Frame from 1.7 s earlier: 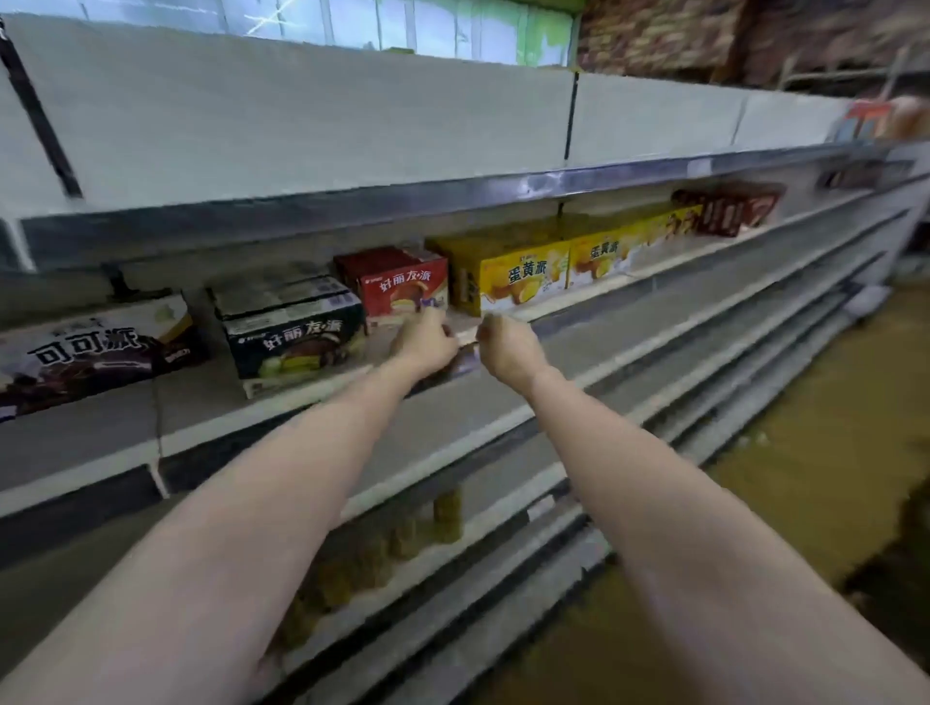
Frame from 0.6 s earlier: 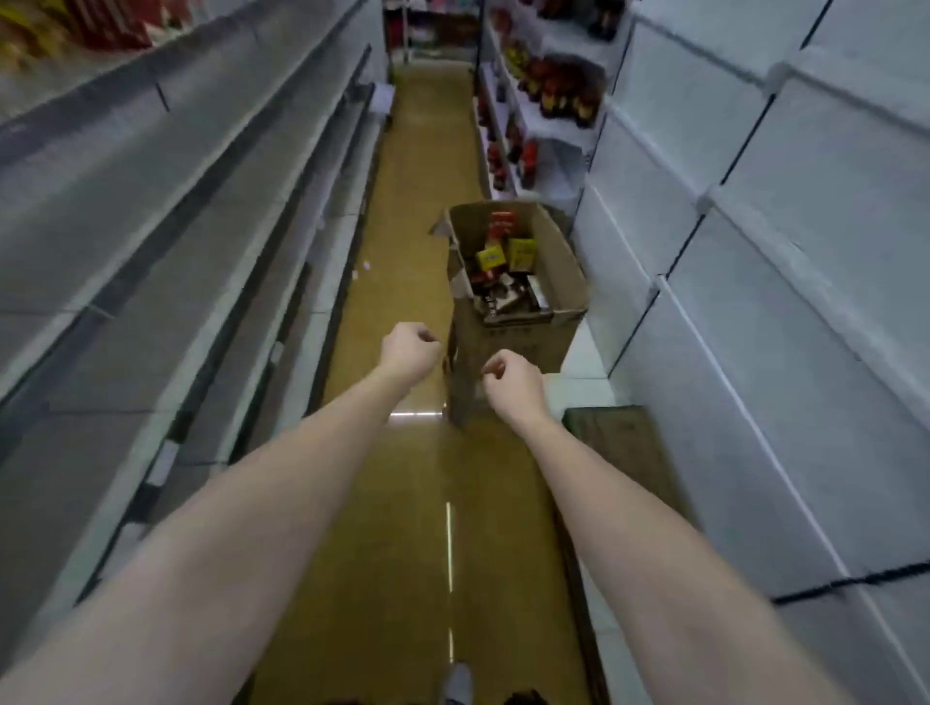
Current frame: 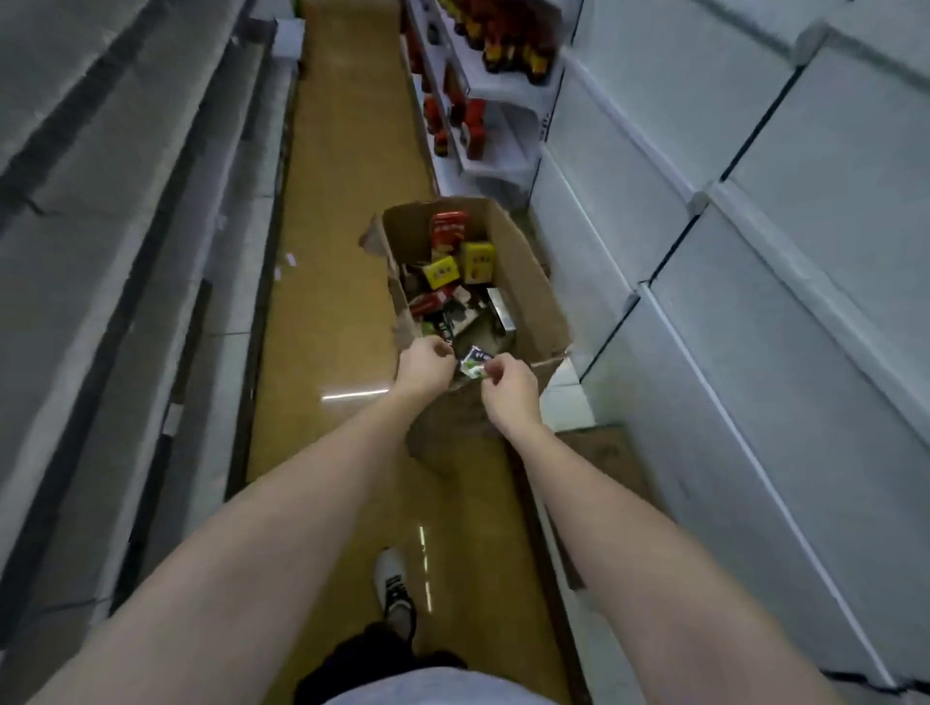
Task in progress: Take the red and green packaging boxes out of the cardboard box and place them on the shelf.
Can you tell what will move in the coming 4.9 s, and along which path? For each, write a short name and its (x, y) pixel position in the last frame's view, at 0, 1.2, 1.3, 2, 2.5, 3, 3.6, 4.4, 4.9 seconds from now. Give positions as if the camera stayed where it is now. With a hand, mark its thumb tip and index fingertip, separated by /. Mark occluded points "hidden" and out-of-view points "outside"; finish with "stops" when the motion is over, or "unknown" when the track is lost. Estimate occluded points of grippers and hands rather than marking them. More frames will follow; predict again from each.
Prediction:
dark green pie box: (475, 362) (475, 362) (475, 362) (488, 351) (478, 346) (447, 294) (227, 301) hidden hidden
dark green pie box: (498, 313) (501, 290) (500, 293) (498, 305) (501, 299) (474, 268) (260, 269) hidden hidden
left hand: (446, 357)/(453, 355) (470, 342)/(469, 350) (473, 352)/(471, 362) (487, 353)/(486, 350) (479, 345)/(482, 343) (455, 286)/(452, 289) (233, 293)/(242, 282) unknown
right hand: (489, 379)/(485, 371) (496, 320)/(501, 310) (498, 322)/(499, 313) (487, 336)/(499, 332) (491, 320)/(501, 322) (465, 269)/(461, 260) (276, 264)/(277, 251) unknown

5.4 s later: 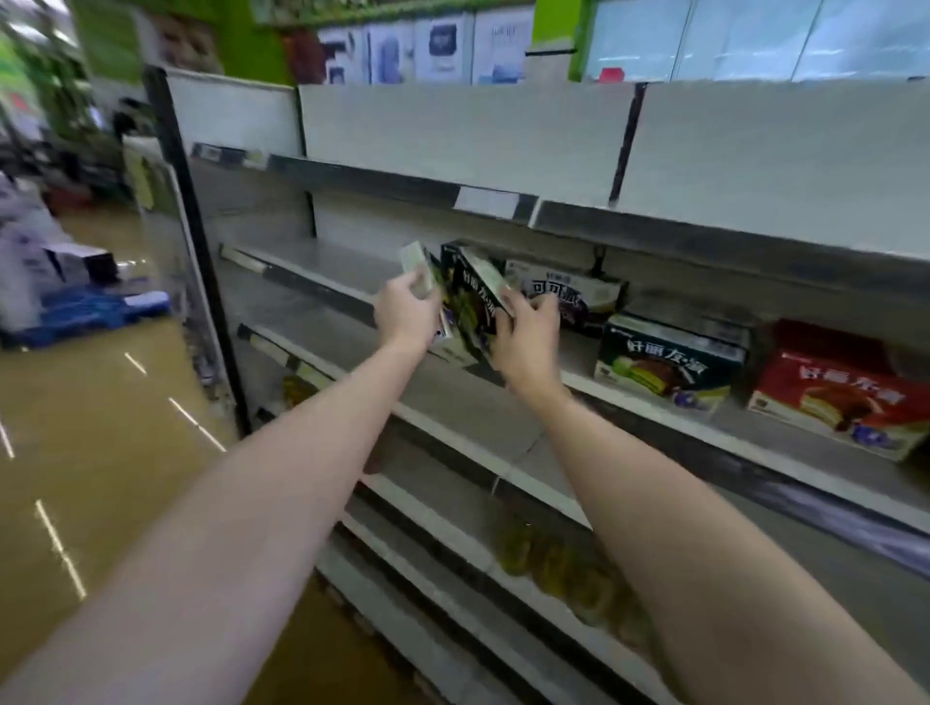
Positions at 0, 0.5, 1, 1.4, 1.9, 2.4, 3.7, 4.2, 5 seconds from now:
dark green pie box: (432, 302) (415, 259) (404, 255) (410, 248) (416, 266) (433, 269) (425, 281) hidden hidden
dark green pie box: (478, 301) (465, 278) (472, 278) (475, 278) (460, 254) (460, 254) hidden hidden hidden
left hand: (434, 288)/(419, 267) (412, 260)/(398, 240) (404, 272)/(412, 248) (422, 275)/(428, 275) (432, 291)/(421, 263) (446, 293)/(447, 276) (620, 411)/(607, 422) outside unknown
right hand: (504, 311)/(502, 292) (479, 273)/(488, 261) (493, 278)/(497, 253) (471, 246)/(485, 268) (476, 282)/(494, 277) (476, 295)/(506, 276) (645, 423)/(648, 423) outside unknown

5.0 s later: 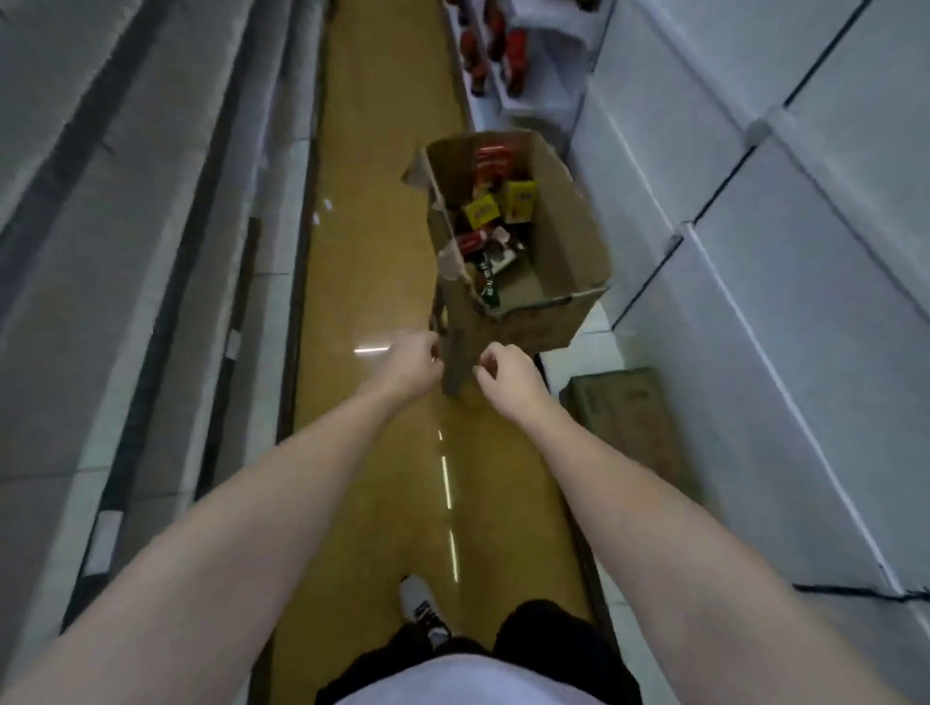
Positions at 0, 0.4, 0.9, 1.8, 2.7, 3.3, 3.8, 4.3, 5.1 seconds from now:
dark green pie box: (484, 283) (484, 283) (484, 283) (479, 283) (513, 226) (507, 229) (516, 226) (525, 178) (347, 153)
red pie box: (471, 241) (471, 241) (471, 241) (471, 241) (481, 224) (475, 240) (481, 232) (486, 189) (284, 194)
left hand: (434, 358)/(438, 364) (492, 278)/(497, 274) (490, 234)/(487, 238) (476, 270)/(473, 267) (488, 229)/(479, 227) (489, 241)/(474, 235) (488, 248)/(474, 234) (489, 192)/(478, 192) (290, 160)/(252, 134)
right hand: (478, 365)/(482, 362) (520, 284)/(521, 283) (517, 250)/(520, 248) (486, 275)/(493, 275) (512, 213)/(527, 214) (508, 215)/(523, 220) (515, 213)/(530, 217) (518, 158)/(532, 164) (319, 115)/(333, 122)

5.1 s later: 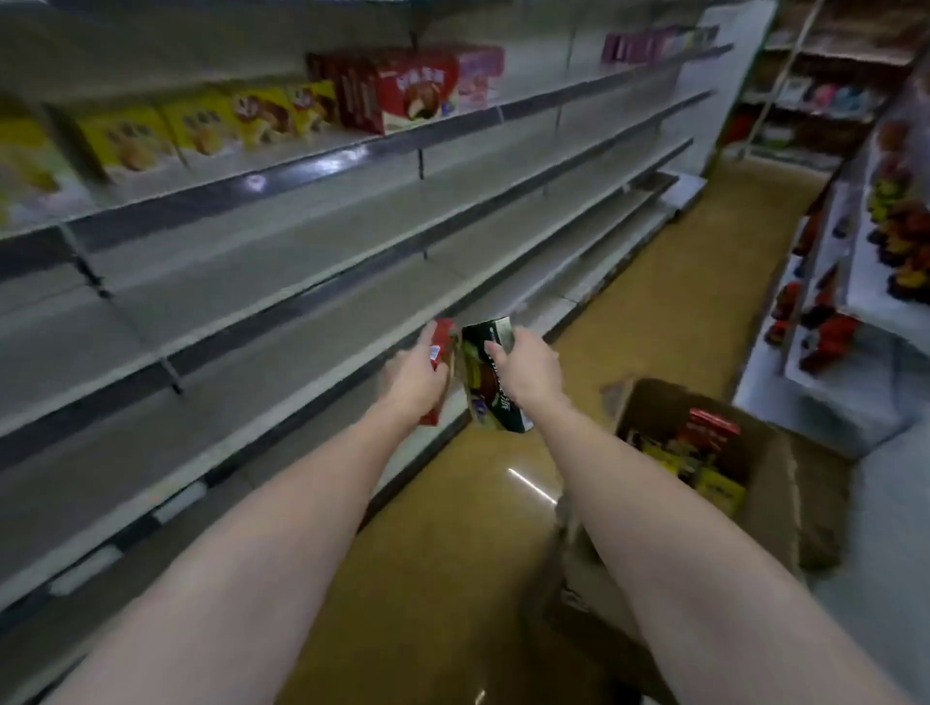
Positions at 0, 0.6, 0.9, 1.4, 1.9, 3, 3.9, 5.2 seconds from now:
dark green pie box: (494, 375) outside outside outside outside hidden hidden hidden
red pie box: (436, 371) outside outside outside hidden hidden hidden hidden
left hand: (444, 357)/(436, 325) outside outside outside unknown
right hand: (491, 338)/(507, 344) outside outside outside outside unknown

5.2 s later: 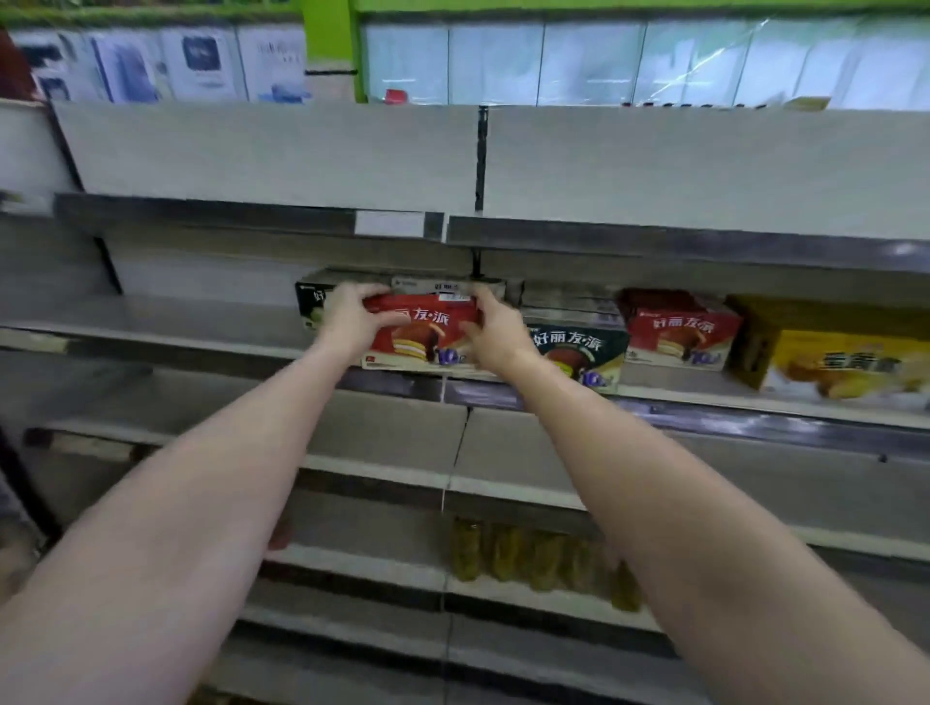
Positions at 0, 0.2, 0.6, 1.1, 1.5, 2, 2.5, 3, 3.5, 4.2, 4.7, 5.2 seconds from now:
red pie box: (420, 333) (474, 350) (659, 385) (718, 351) (684, 348) (677, 343) (697, 345) (686, 346) stops
left hand: (412, 318)/(388, 292) (478, 328)/(443, 301) (644, 378)/(629, 337) (710, 335)/(700, 305) (675, 320)/(668, 312) (667, 329)/(667, 302) (678, 336)/(681, 309) (877, 415)/(872, 414) outside unknown
right hand: (469, 328)/(464, 290) (535, 344)/(532, 305) (750, 385)/(766, 364) (795, 355)/(801, 321) (736, 349)/(745, 323) (710, 341)/(737, 309) (736, 359)/(741, 333) outside outside unknown

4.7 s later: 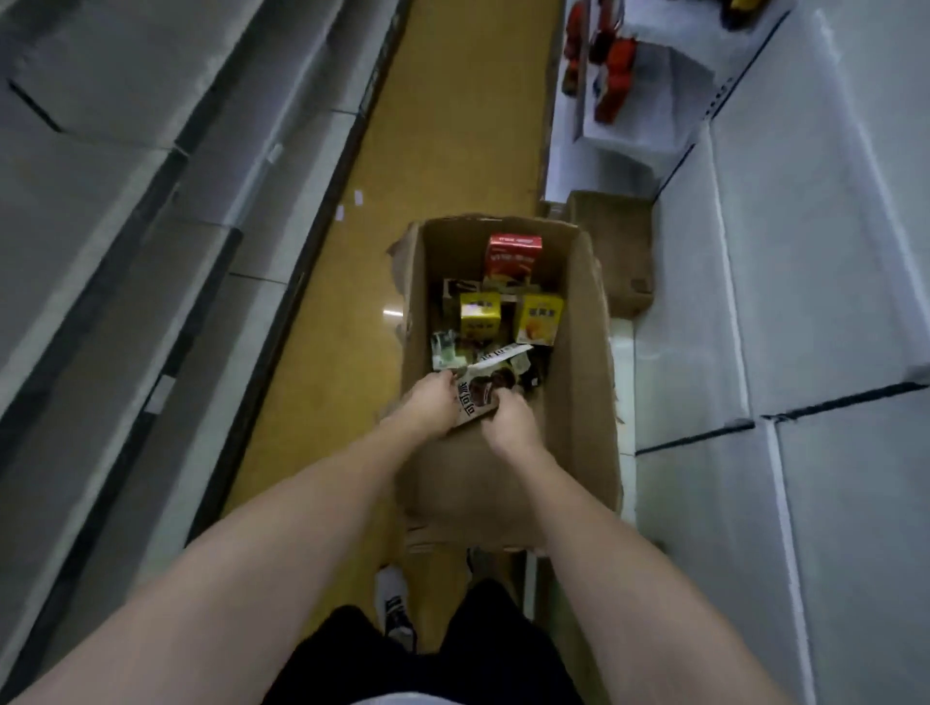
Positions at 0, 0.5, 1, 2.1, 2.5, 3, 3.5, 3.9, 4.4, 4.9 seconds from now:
white and brown cocoa pie box: (491, 381) (494, 379) (493, 390) (385, 311) (180, 372) outside outside hidden hidden hidden
left hand: (454, 398)/(452, 385) (459, 387)/(455, 366) (457, 404)/(446, 380) (378, 250)/(374, 269) outside/(2, 332) outside unknown
right hand: (487, 420)/(493, 397) (481, 385)/(479, 365) (484, 393)/(476, 366) (392, 370)/(386, 254) (34, 460)/(84, 326) outside unknown

